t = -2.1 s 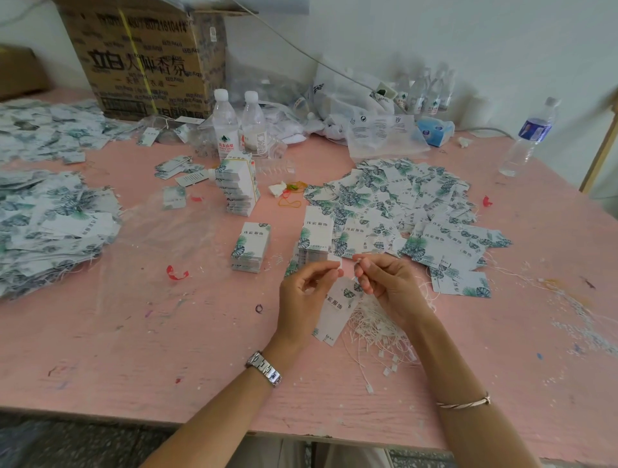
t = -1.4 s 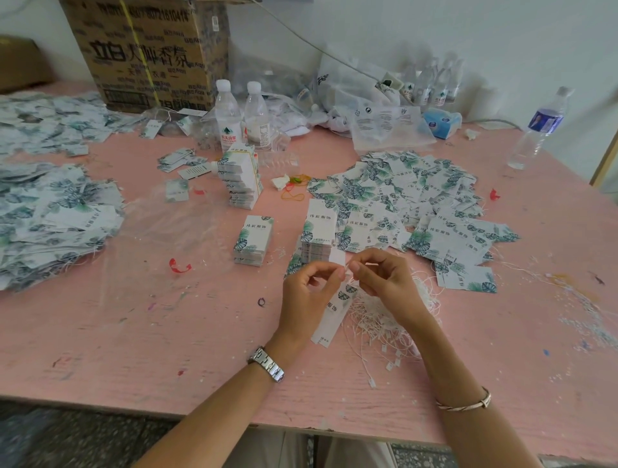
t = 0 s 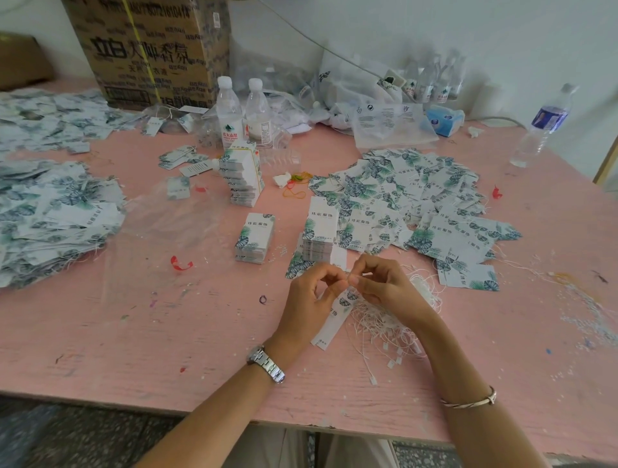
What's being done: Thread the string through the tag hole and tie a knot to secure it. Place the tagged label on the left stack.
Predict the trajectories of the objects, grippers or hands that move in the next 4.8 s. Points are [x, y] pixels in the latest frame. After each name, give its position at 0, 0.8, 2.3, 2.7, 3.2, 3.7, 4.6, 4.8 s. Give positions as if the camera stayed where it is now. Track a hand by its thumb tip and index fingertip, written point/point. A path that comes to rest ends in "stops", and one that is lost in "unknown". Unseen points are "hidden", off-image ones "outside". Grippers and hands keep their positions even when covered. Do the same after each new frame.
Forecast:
leaf-print tag with string: [333, 319] [339, 316] [404, 233] [458, 238] [468, 245] stops
leaf-print paper tag: [322, 223] [322, 223] [322, 223] [322, 223] [322, 223] [320, 222] [338, 219] [334, 225]
left hand: [349, 281]/[344, 281] [333, 277]/[341, 268] [315, 261]/[312, 255] [324, 267]/[322, 265] [322, 265]/[321, 264] [318, 263]/[318, 264] [247, 227]/[231, 223] [257, 228]/[237, 231]
right hand: [348, 277]/[353, 284] [369, 254]/[377, 263] [418, 248]/[413, 244] [472, 240]/[472, 232] [403, 222]/[407, 242] [325, 231]/[328, 252] [347, 231]/[344, 254] [344, 235]/[339, 256]

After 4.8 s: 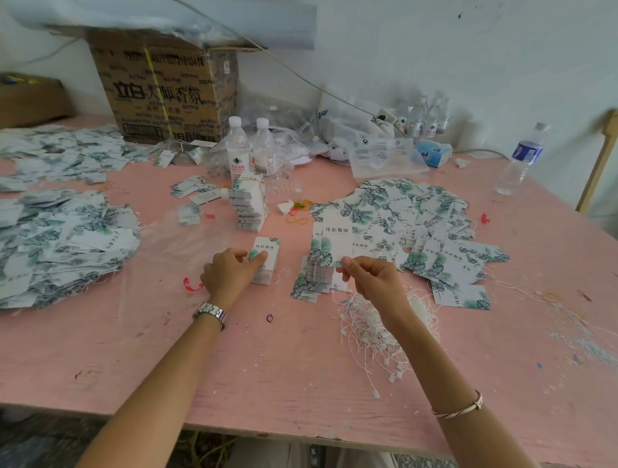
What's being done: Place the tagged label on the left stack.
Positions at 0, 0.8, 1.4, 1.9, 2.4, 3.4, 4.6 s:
leaf-print paper tag: [336, 247] [330, 261] [316, 277] [337, 298] [339, 306] [322, 305] [322, 305]
leaf-print paper tag: [265, 254] [263, 242] [316, 258] [338, 289] [340, 297] [320, 296] [320, 298]
left hand: [264, 251]/[245, 254] [253, 239]/[257, 253] [303, 258]/[305, 265] [324, 281]/[324, 288] [327, 291]/[327, 296] [307, 281]/[312, 289] [309, 283]/[315, 290]
right hand: [345, 257]/[341, 276] [339, 269]/[338, 293] [325, 288]/[326, 308] [354, 266]/[351, 277] [357, 275]/[353, 283] [347, 305]/[357, 314] [363, 275]/[365, 278]

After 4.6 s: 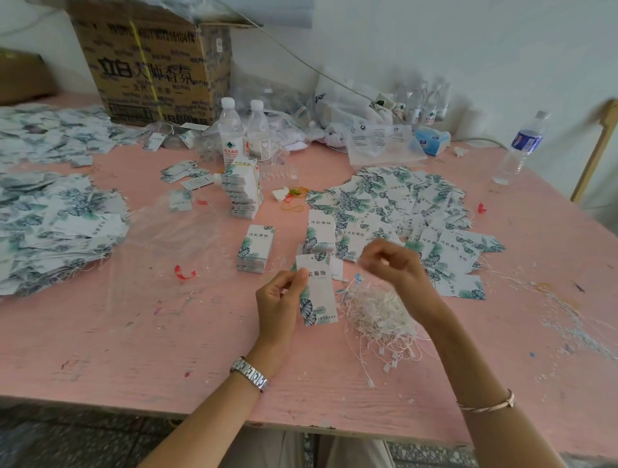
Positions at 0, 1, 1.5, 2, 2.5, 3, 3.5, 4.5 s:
leaf-print paper tag: [318, 294] [324, 301] [330, 308] [331, 310] [334, 312] [332, 313] [329, 313] [327, 325]
leaf-print paper tag: [316, 288] [324, 293] [331, 300] [332, 304] [335, 305] [333, 307] [330, 308] [329, 320]
white tag string: [358, 276] [343, 273] [341, 266] [340, 273] [338, 277] [339, 274] [357, 278] [338, 284]
left hand: [305, 271]/[310, 280] [316, 275]/[322, 282] [322, 282]/[326, 292] [329, 284]/[329, 296] [334, 281]/[330, 274] [325, 280]/[324, 279] [316, 274]/[316, 273] [333, 282]/[334, 278]
right hand: [360, 264]/[362, 268] [343, 261]/[342, 263] [344, 272]/[336, 264] [344, 278]/[335, 272] [345, 282]/[334, 270] [351, 270]/[344, 270] [376, 258]/[373, 254] [343, 278]/[340, 270]

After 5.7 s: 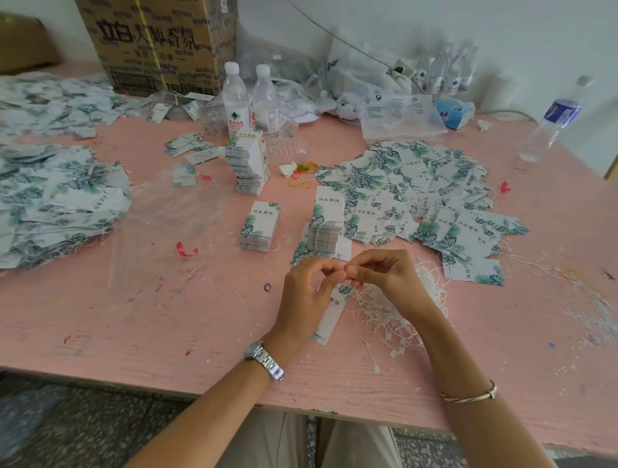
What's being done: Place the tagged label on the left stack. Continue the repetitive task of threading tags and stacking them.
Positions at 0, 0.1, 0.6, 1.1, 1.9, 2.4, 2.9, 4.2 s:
leaf-print paper tag: [332, 314] [332, 313] [332, 314] [328, 320] [327, 321] [330, 317] [349, 305] [469, 213]
leaf-print paper tag: [334, 309] [334, 308] [334, 310] [330, 315] [329, 316] [332, 312] [350, 300] [469, 208]
white tag string: [346, 273] [346, 273] [344, 273] [346, 269] [346, 273] [347, 267] [375, 248] hidden
left hand: [344, 273]/[345, 270] [345, 274]/[345, 272] [341, 274]/[341, 274] [340, 269]/[341, 266] [342, 273]/[343, 269] [333, 262]/[340, 261] [343, 281]/[346, 267] [339, 268]/[337, 268]
right hand: [347, 271]/[345, 266] [347, 271]/[345, 266] [346, 273]/[342, 265] [352, 263]/[346, 260] [348, 271]/[346, 270] [355, 260]/[350, 257] [390, 235]/[387, 228] [481, 218]/[477, 213]

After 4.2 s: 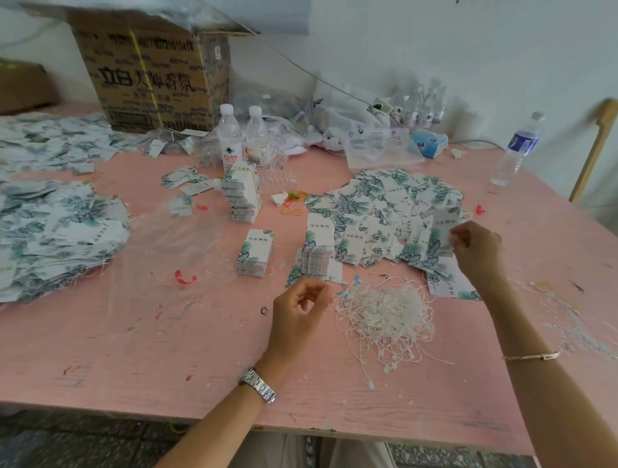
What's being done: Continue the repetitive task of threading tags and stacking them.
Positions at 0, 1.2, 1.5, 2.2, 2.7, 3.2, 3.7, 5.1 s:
leaf-print paper tag: [445, 234] [445, 253] stops
leaf-print paper tag: [445, 230] [445, 250] stops
leaf-print paper tag: [320, 234] [324, 232] [328, 233] [327, 231] [339, 215] [320, 244] [323, 286] [332, 308]
leaf-print paper tag: [255, 246] [255, 246] [255, 246] [257, 245] [249, 239] [289, 233] [318, 268] [332, 296]
left hand: [331, 289]/[330, 289] [329, 287]/[330, 292] [313, 278]/[316, 284] [253, 243]/[238, 251] [243, 237]/[241, 248] [280, 240]/[281, 245] [307, 274]/[307, 276] [319, 285]/[321, 279]
right hand: [458, 238]/[454, 234] [328, 238]/[352, 255] [336, 240]/[342, 258] [340, 233]/[346, 253] [350, 224]/[356, 253] [328, 257]/[330, 274] [330, 280]/[329, 295] [346, 278]/[344, 290]

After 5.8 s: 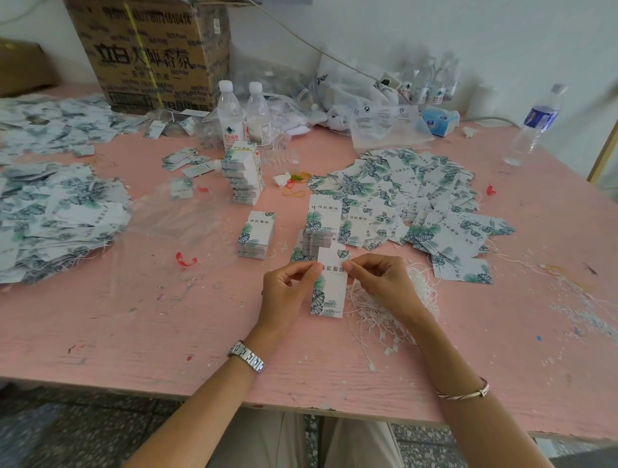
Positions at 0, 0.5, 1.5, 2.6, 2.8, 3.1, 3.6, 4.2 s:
leaf-print paper tag: [329, 290] [318, 280] [319, 279] [327, 285] [333, 290] [335, 294] [338, 297] [350, 298]
leaf-print paper tag: [330, 280] [316, 271] [318, 271] [327, 277] [334, 282] [336, 287] [338, 290] [348, 293]
white tag string: [362, 343] [362, 343] [349, 323] [353, 313] [350, 323] [347, 328] stops
left hand: [319, 266]/[320, 259] [303, 260]/[302, 254] [304, 260]/[304, 254] [316, 263]/[318, 261] [322, 267]/[325, 263] [324, 271]/[329, 267] [329, 272]/[333, 269] [337, 272]/[318, 255]
right hand: [347, 261]/[343, 270] [354, 320]/[345, 319] [356, 298]/[359, 299] [364, 238]/[360, 248] [347, 249]/[340, 257] [344, 257]/[332, 261] [347, 261]/[338, 261] [345, 268]/[340, 270]

